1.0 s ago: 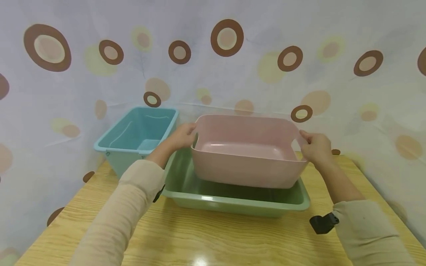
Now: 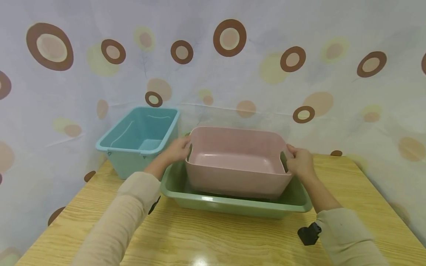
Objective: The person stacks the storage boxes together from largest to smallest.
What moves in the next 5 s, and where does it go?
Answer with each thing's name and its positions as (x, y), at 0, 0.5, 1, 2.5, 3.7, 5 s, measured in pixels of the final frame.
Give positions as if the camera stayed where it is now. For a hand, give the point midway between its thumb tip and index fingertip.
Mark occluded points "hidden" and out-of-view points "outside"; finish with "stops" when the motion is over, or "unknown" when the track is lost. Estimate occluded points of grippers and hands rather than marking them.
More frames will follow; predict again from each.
left hand: (197, 142) (196, 148) (196, 146) (193, 151) (195, 155) (160, 139)
right hand: (292, 151) (289, 154) (288, 156) (282, 160) (284, 157) (256, 158)

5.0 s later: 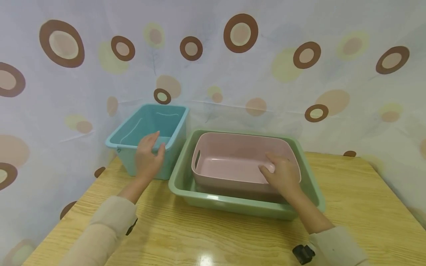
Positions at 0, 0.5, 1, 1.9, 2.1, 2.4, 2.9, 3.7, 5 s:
blue storage box: (149, 140) (149, 140) (149, 140) (149, 140) (148, 141) (148, 142) (149, 143) (145, 147) (140, 153)
left hand: (169, 137) (147, 136) (136, 139) (132, 145) (131, 146) (128, 146) (123, 147) (115, 149) (105, 151)
right hand: (266, 158) (254, 158) (236, 155) (216, 153) (215, 152) (214, 151) (211, 147) (207, 141) (205, 142)

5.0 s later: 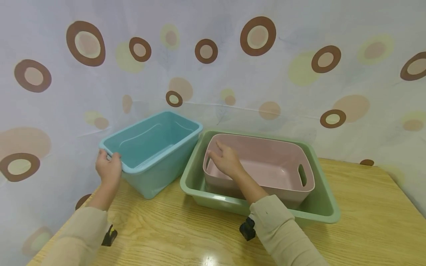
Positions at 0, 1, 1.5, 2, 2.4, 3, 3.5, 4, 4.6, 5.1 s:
blue storage box: (153, 153) (148, 157) (145, 158) (143, 159) (143, 159) (142, 159) stops
left hand: (120, 150) (112, 151) (104, 149) unknown
right hand: (217, 145) (204, 142) (198, 142) (196, 145) (196, 147) (194, 151) (191, 156) (190, 159) (187, 161) (194, 139)

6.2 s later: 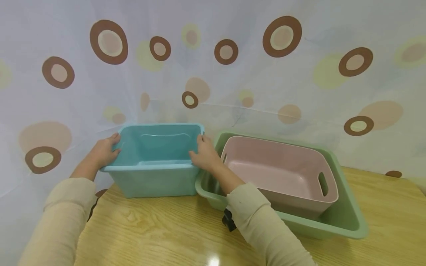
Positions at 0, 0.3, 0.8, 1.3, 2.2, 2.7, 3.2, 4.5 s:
blue storage box: (156, 160) (156, 160) (157, 160) (157, 161) (153, 162) (153, 152) (154, 137) (184, 126)
left hand: (129, 142) (128, 142) (126, 143) (125, 142) (122, 140) (121, 130) (118, 113) (145, 99)
right hand: (201, 141) (204, 144) (205, 143) (205, 143) (203, 144) (206, 133) (210, 119) (242, 115)

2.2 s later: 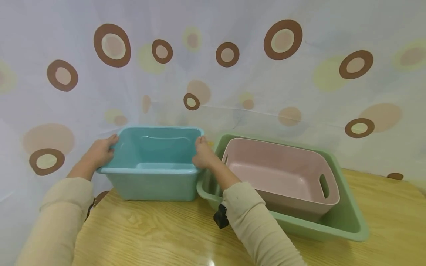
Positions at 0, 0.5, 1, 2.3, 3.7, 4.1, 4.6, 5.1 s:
blue storage box: (155, 163) (154, 153) (156, 139) (186, 127) (226, 130) (240, 131) (253, 133) (266, 134)
left hand: (124, 142) (123, 131) (120, 114) (147, 101) (181, 105) (193, 105) (204, 105) (216, 106)
right hand: (204, 145) (207, 134) (211, 121) (243, 117) (282, 118) (296, 119) (309, 120) (324, 116)

